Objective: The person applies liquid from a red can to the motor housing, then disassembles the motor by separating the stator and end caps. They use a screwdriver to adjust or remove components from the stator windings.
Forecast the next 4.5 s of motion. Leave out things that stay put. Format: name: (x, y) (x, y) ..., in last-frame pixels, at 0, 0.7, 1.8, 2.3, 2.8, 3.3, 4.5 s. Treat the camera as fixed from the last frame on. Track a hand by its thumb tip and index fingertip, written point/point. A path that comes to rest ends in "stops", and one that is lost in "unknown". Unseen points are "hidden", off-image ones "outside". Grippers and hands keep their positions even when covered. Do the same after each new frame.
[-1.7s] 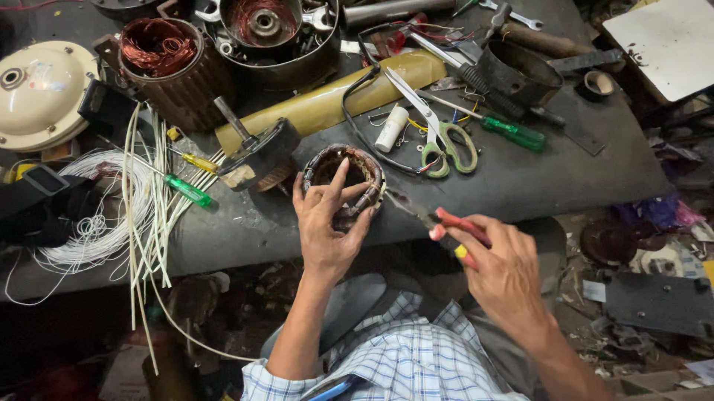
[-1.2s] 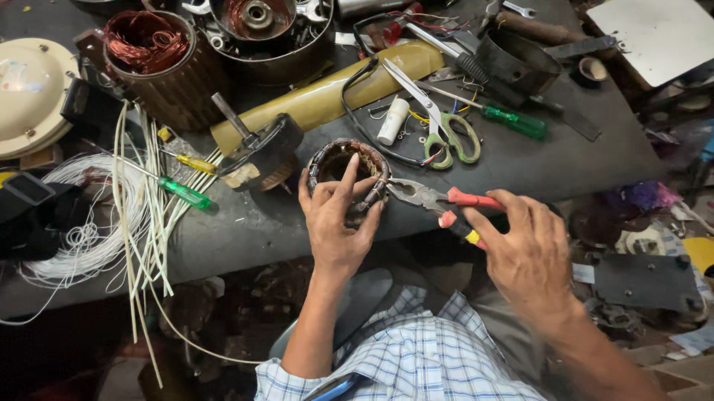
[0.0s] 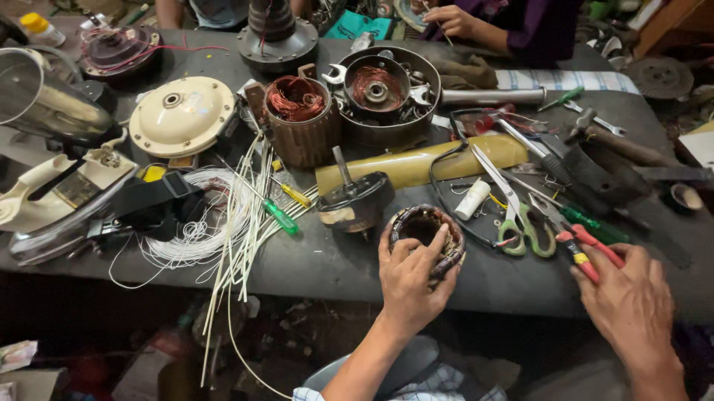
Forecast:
yellow-handled screwdriver: (291, 193) (291, 193) hidden (486, 279) (464, 266) stops
left hand: (457, 265)/(447, 226) (456, 271)/(446, 220) (293, 173)/(290, 157) (479, 328)/(489, 307) (450, 280)/(401, 223) (451, 265)/(388, 205) (454, 266)/(379, 206)
right hand: (576, 275)/(586, 246) (483, 263)/(488, 239) (493, 268)/(493, 246) (520, 282)/(482, 268) (482, 286)/(475, 263) (491, 283)/(475, 261) (491, 282)/(472, 258)

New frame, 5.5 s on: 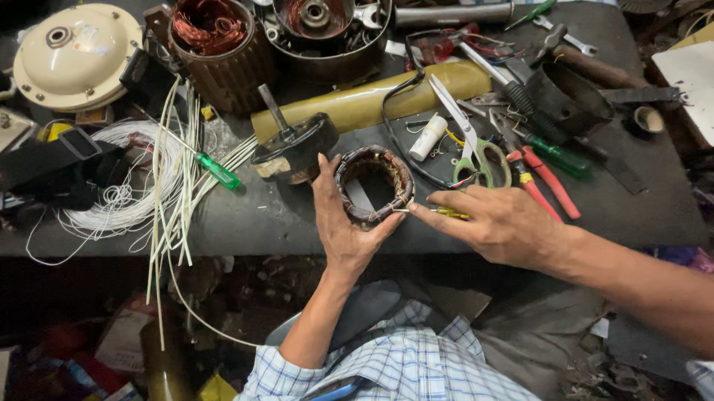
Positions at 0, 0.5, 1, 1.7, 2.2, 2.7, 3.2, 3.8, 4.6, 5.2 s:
yellow-handled screwdriver: (440, 212) (418, 211) (416, 211) (415, 211) (416, 212) (416, 213) (406, 230) (401, 249) (401, 245) (369, 242)
left hand: (405, 215)/(318, 155) (405, 214)/(321, 155) (407, 214)/(321, 152) (406, 216)/(315, 154) (409, 217)/(322, 154) (394, 217)/(332, 156) (398, 224)/(326, 158) (393, 222)/(325, 154) (376, 226)/(319, 138) (378, 224)/(323, 140)
right hand: (460, 225)/(414, 207) (452, 223)/(410, 204) (450, 224)/(413, 206) (429, 218)/(421, 208) (429, 218)/(419, 209) (425, 221)/(420, 212) (417, 235)/(413, 233) (412, 241)/(406, 235) (409, 292)/(391, 269) (337, 288)/(345, 264)

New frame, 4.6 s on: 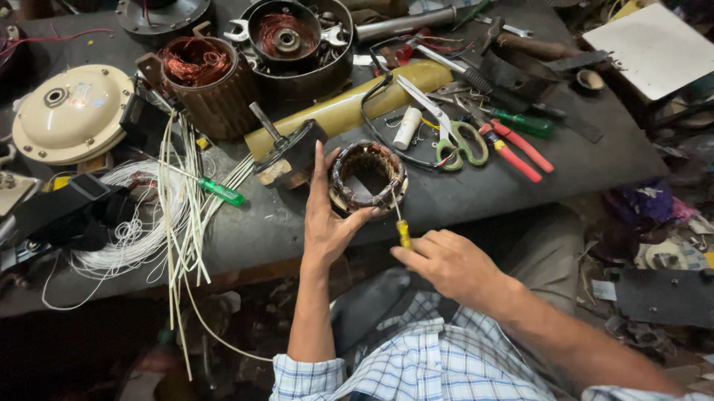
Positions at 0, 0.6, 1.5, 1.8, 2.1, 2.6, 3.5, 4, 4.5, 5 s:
yellow-handled screwdriver: (403, 227) (374, 228) (375, 132) (439, 151) (432, 186) hidden hidden hidden (431, 206) (433, 195)
left hand: (377, 214)/(315, 144) (379, 212)/(319, 146) (380, 215)/(319, 147) (380, 215)/(318, 148) (379, 213)/(325, 148) (381, 213)/(331, 152) (381, 213)/(334, 153) (382, 213)/(335, 154) (381, 213)/(334, 154) (392, 211)/(332, 150)
right hand: (418, 268)/(398, 251) (353, 274)/(356, 250) (354, 143)/(379, 128) (424, 127)/(446, 134) (412, 187)/(412, 177) (402, 205)/(407, 197) (405, 201)/(411, 191) (405, 201)/(407, 197) (416, 199)/(422, 191) (416, 194)/(416, 184)

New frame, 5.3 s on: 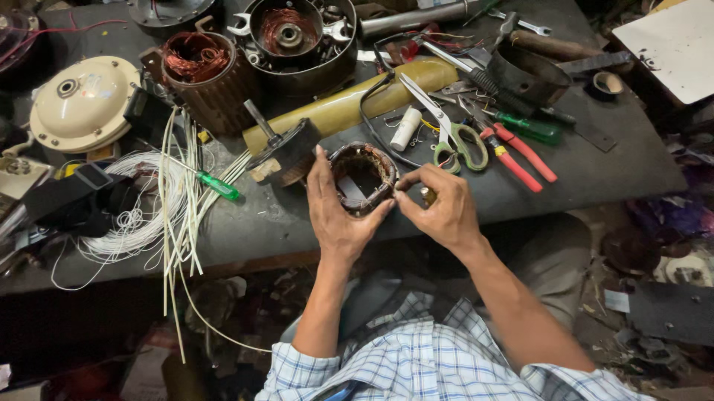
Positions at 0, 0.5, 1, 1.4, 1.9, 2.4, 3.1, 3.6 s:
yellow-handled screwdriver: (427, 196) (410, 201) (404, 214) (455, 194) (430, 193) (428, 191) (425, 188) (429, 195)
left hand: (395, 200)/(317, 147) (374, 203)/(319, 122) (383, 203)/(309, 136) (381, 199)/(309, 140) (374, 203)/(311, 139) (375, 204)/(313, 138) (381, 201)/(313, 140) (385, 202)/(314, 140)
right hand: (399, 196)/(404, 185) (384, 199)/(389, 188) (385, 207)/(385, 196) (474, 157)/(446, 163) (428, 201)/(444, 186) (428, 198)/(447, 185) (427, 194)/(442, 183) (427, 203)/(443, 194)

